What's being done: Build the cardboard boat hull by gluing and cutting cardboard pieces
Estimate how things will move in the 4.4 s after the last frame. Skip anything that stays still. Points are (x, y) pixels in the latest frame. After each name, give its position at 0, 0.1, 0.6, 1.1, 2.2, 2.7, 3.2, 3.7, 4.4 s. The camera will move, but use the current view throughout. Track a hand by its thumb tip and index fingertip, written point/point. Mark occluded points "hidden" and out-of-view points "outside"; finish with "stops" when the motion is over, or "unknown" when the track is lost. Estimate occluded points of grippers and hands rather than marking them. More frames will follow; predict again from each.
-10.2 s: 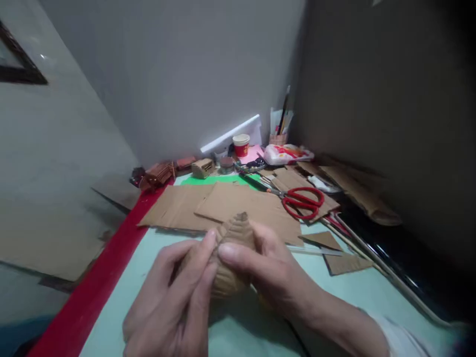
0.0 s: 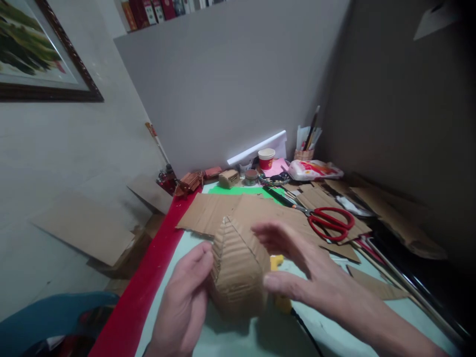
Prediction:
corrugated cardboard boat hull: (239, 268) (242, 264) (254, 260) (260, 249) (264, 247) (265, 246) (265, 246) (265, 246) (260, 249)
left hand: (213, 247)/(219, 246) (222, 249)/(225, 255) (240, 256)/(238, 280) (248, 242)/(238, 264) (249, 241)/(250, 248) (253, 238)/(252, 249) (251, 238)/(253, 248) (252, 239)/(254, 251) (246, 232)/(248, 240)
right hand: (253, 269)/(253, 237) (245, 275)/(242, 234) (249, 283)/(246, 251) (255, 264)/(251, 244) (261, 257)/(256, 241) (257, 255)/(254, 239) (257, 258)/(250, 237) (256, 255)/(249, 236) (262, 240)/(250, 235)

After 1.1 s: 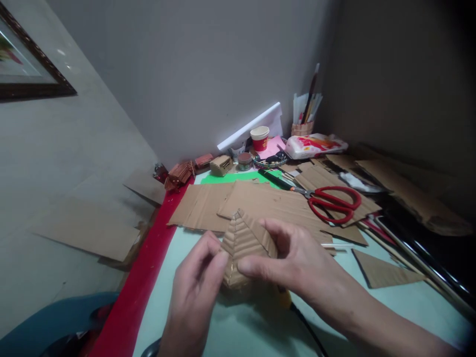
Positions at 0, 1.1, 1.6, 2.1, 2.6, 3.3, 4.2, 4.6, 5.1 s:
corrugated cardboard boat hull: (246, 252) (253, 246) (254, 246) (254, 246) (253, 247) (247, 251) (250, 265) (262, 287) (271, 285)
left hand: (231, 245)/(221, 273) (236, 241)/(239, 247) (239, 238)/(240, 249) (237, 238)/(241, 248) (237, 239)/(242, 252) (229, 232)/(233, 241) (227, 248)/(223, 232) (230, 269)/(230, 253) (247, 263)/(247, 257)
right hand: (238, 275)/(235, 246) (245, 264)/(243, 241) (241, 262)/(239, 240) (242, 264)/(235, 237) (241, 261)/(233, 236) (248, 241)/(237, 233) (268, 246)/(250, 226) (269, 326)/(246, 219) (284, 260)/(267, 218)

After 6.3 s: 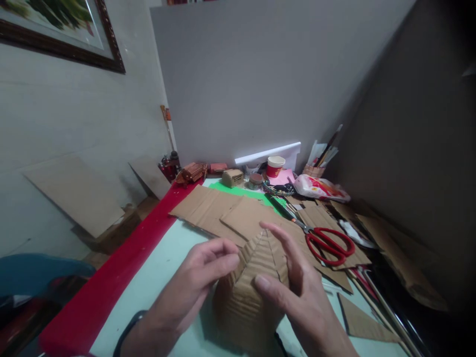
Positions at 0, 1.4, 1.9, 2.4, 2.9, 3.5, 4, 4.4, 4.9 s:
corrugated cardboard boat hull: (251, 292) (303, 197) (277, 183) (278, 186) (280, 188) (275, 191) stops
left hand: (241, 256)/(240, 258) (293, 165)/(264, 182) (266, 155)/(247, 174) (266, 158)/(246, 176) (267, 158)/(246, 178) (264, 161)/(246, 179) stops
right hand: (255, 270)/(260, 226) (304, 181)/(301, 139) (279, 169)/(274, 136) (277, 175)/(276, 135) (283, 176)/(275, 138) (278, 177)/(274, 136) (276, 178)/(272, 139) stops

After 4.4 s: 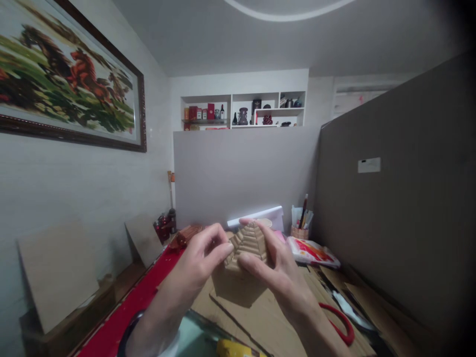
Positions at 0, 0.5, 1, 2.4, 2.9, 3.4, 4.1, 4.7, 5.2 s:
corrugated cardboard boat hull: (242, 265) (241, 266) (242, 265) (243, 264) (241, 264) (242, 263) (243, 265) (248, 272) (253, 271)
left hand: (235, 241)/(224, 254) (234, 242)/(224, 255) (234, 242)/(223, 254) (235, 242)/(223, 254) (235, 242)/(224, 254) (235, 242)/(223, 255) (237, 236)/(221, 254) (244, 243)/(230, 266) (249, 239)/(239, 258)
right hand: (242, 255)/(241, 224) (241, 255)/(240, 224) (240, 254)/(239, 223) (239, 255)/(238, 225) (240, 255)/(240, 225) (240, 257)/(239, 226) (240, 254)/(240, 239) (253, 243)/(239, 236) (258, 239)/(249, 244)

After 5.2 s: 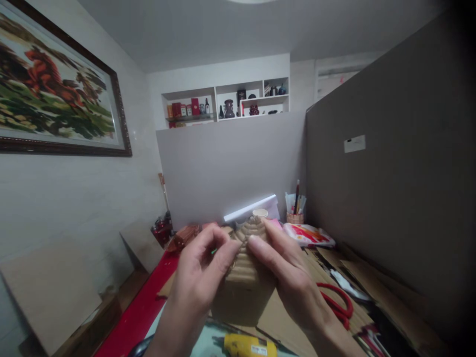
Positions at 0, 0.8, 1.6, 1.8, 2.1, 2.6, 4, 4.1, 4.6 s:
corrugated cardboard boat hull: (246, 270) (236, 282) (236, 292) (237, 297) (231, 295) (242, 272) (255, 270) (254, 270) (250, 277)
left hand: (239, 236)/(231, 257) (238, 243)/(230, 267) (240, 239)/(235, 263) (234, 241)/(226, 271) (226, 236)/(225, 264) (221, 229)/(231, 254) (248, 257)/(247, 272) (249, 256)/(254, 266) (252, 247)/(262, 241)
right hand: (249, 234)/(241, 241) (236, 249)/(225, 247) (234, 253)/(243, 270) (229, 256)/(233, 271) (225, 262)/(226, 272) (255, 231)/(254, 245) (259, 239)/(276, 260) (258, 237)/(273, 257) (251, 241)/(267, 262)

